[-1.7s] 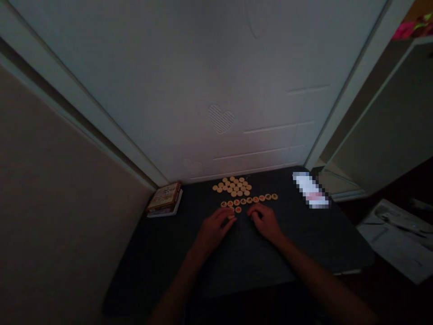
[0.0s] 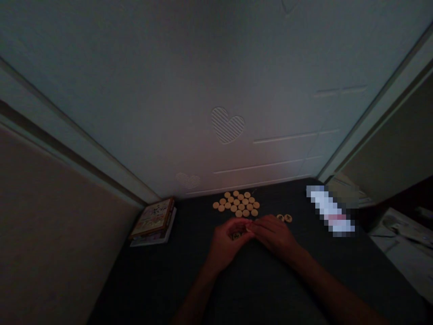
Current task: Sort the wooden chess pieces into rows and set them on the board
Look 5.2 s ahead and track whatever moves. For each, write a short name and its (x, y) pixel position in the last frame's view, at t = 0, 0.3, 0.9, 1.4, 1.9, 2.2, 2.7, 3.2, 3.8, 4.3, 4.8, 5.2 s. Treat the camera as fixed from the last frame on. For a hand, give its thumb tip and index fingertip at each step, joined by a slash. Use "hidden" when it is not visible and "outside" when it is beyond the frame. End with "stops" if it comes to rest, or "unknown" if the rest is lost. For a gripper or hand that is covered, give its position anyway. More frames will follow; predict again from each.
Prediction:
round wooden chess piece: (248, 226) (249, 226) (252, 225) (253, 223) (256, 236) stops
round wooden chess piece: hidden hidden hidden hidden hidden hidden hidden (264, 203) (256, 217) (247, 236) (245, 236) (246, 233)
left hand: (253, 234)/(250, 224) (252, 233)/(250, 224) (253, 232)/(254, 223) (250, 230)/(251, 224) (216, 209)/(217, 205) (218, 210)/(219, 206) (218, 209)/(219, 206) (218, 210)/(219, 207) (229, 221)/(231, 215) (241, 234)/(245, 228) (247, 239)/(246, 237) (248, 235)/(246, 231)
right hand: (253, 233)/(246, 230) (254, 234)/(246, 230) (257, 225)/(250, 229) (254, 227)/(249, 224) (256, 236)/(256, 235) (261, 242)/(257, 240) (267, 222)/(263, 218) (265, 208)/(262, 204) (258, 221)/(251, 215) (249, 241)/(242, 233) (250, 242)/(245, 236) (249, 243)/(243, 229)

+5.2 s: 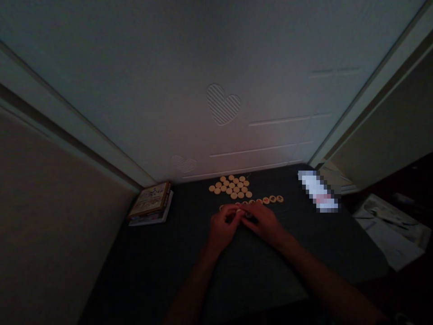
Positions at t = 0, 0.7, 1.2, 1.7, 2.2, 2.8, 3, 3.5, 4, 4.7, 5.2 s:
round wooden chess piece: (240, 211) (241, 212) (245, 209) (259, 208) (256, 214) stops
round wooden chess piece: hidden hidden hidden hidden hidden hidden (248, 195) (253, 190) (255, 191) (242, 221) (248, 235)
left hand: (242, 213)/(240, 210) (239, 210)/(239, 212) (239, 213)/(243, 206) (249, 223)/(255, 219) (244, 220)/(252, 215) (242, 218)/(249, 213) (219, 202)/(222, 197) (203, 196)/(205, 194) (225, 207)/(227, 203) (236, 217)/(237, 219) (250, 240)/(248, 229)
right hand: (243, 220)/(237, 207) (243, 220)/(239, 209) (247, 215)/(242, 204) (259, 214)/(259, 203) (257, 220)/(255, 210) (259, 220)/(256, 217) (265, 209)/(262, 206) (250, 185)/(250, 181) (255, 194)/(253, 190) (242, 224)/(239, 220) (252, 231)/(247, 230)

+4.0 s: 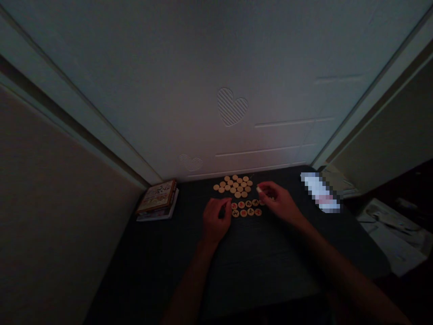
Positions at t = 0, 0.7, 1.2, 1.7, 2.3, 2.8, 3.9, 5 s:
round wooden chess piece: (260, 190) (247, 218) (252, 231) (252, 231) (251, 231) (266, 215) (264, 210) (264, 210)
round wooden chess piece: (283, 199) (283, 199) (283, 199) (283, 199) (283, 199) (283, 199) (274, 208) (272, 208)
left hand: (230, 205)/(232, 201) (241, 215)/(242, 217) (254, 237)/(252, 227) (252, 240)/(252, 232) (251, 230)/(253, 230) (251, 237)/(254, 237) (251, 238)/(254, 237) (238, 205)/(241, 200)
right hand: (260, 193)/(257, 189) (246, 222)/(243, 217) (256, 229)/(251, 228) (254, 234)/(251, 233) (257, 236)/(250, 230) (269, 211)/(267, 209) (275, 231)/(268, 217) (282, 222)/(278, 223)

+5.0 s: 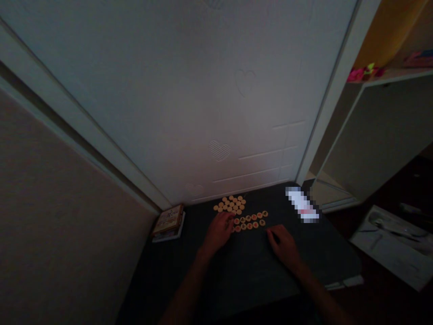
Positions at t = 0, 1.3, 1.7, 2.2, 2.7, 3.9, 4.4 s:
round wooden chess piece: hidden hidden hidden (244, 224) (236, 237) (265, 232) (262, 224)
left hand: (232, 221)/(235, 216) (249, 209)/(247, 205) (245, 208)/(246, 206) (245, 225)/(245, 222) (233, 238)/(236, 234) (250, 247)/(253, 247) (251, 248)/(253, 248)
right hand: (269, 233)/(266, 234) (274, 227)/(270, 229) (266, 233)/(262, 222) (267, 233)/(265, 221) (270, 231)/(269, 221) (268, 233)/(268, 234) (265, 239)/(262, 227)

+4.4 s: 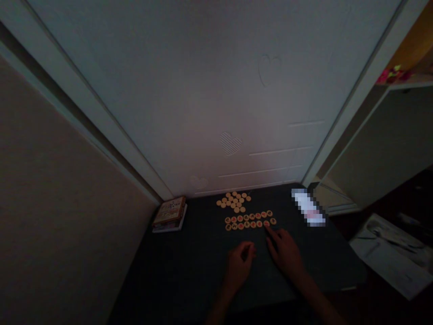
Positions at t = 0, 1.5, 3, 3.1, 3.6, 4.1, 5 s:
round wooden chess piece: hidden (226, 248) (251, 240) (252, 237) stops
left hand: (254, 248)/(256, 247) (226, 256)/(229, 250) (250, 247)/(252, 240) stops
right hand: (268, 240)/(266, 227) (270, 242)/(266, 237) (256, 243)/(250, 244) (256, 244)/(250, 246) (257, 245)/(250, 241) (257, 245)/(249, 243) (255, 243)/(253, 240)

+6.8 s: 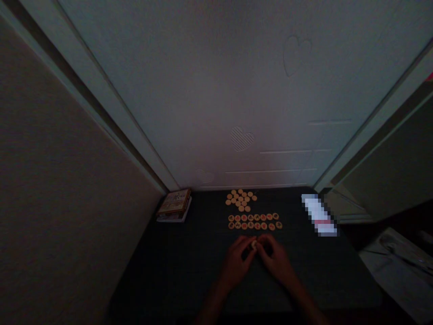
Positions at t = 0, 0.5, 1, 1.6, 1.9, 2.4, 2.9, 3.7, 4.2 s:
round wooden chess piece: (254, 244) (256, 242) (254, 242) (234, 236) (233, 233) stops
round wooden chess piece: (228, 202) (228, 202) (228, 202) (228, 202) (228, 202) (228, 202) (228, 202) (232, 226) (253, 246)
left hand: (255, 250)/(258, 239) (253, 246)/(254, 241) (253, 246)/(254, 239) (231, 235)/(231, 237) (232, 238)/(233, 234) (231, 239)/(232, 234) (232, 235)/(230, 227) (234, 228)/(233, 222) (255, 249)/(254, 242)

